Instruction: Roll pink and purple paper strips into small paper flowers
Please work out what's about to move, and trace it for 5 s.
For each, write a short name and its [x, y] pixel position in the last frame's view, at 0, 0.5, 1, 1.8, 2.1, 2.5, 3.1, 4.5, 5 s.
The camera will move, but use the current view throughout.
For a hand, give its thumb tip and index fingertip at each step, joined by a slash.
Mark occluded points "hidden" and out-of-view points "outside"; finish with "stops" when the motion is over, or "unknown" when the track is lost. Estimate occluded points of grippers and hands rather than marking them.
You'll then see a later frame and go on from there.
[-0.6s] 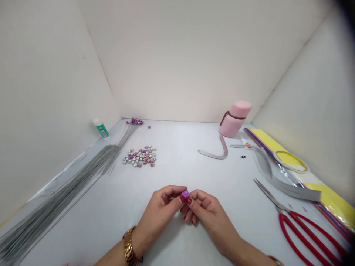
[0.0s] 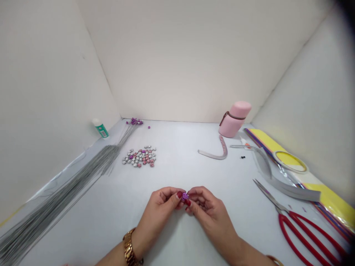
small folded purple paper piece: [185, 197] [185, 196] [185, 197] [183, 197] [185, 199] [185, 199] [187, 198] [187, 203] [186, 205]
left hand: [185, 194]/[189, 196] [185, 193]/[189, 193] [184, 196]/[189, 195] [183, 194]/[189, 196] [184, 200]/[192, 199] [185, 199]/[191, 196] [188, 197]/[193, 200] [185, 196]/[190, 204] [185, 198]/[189, 210]
right hand: [188, 201]/[187, 197] [189, 197]/[189, 200] [187, 197]/[191, 202] [188, 196]/[187, 202] [187, 195]/[187, 204] [188, 196]/[187, 208] [188, 198]/[186, 212] [189, 202]/[187, 216] [189, 205]/[187, 219]

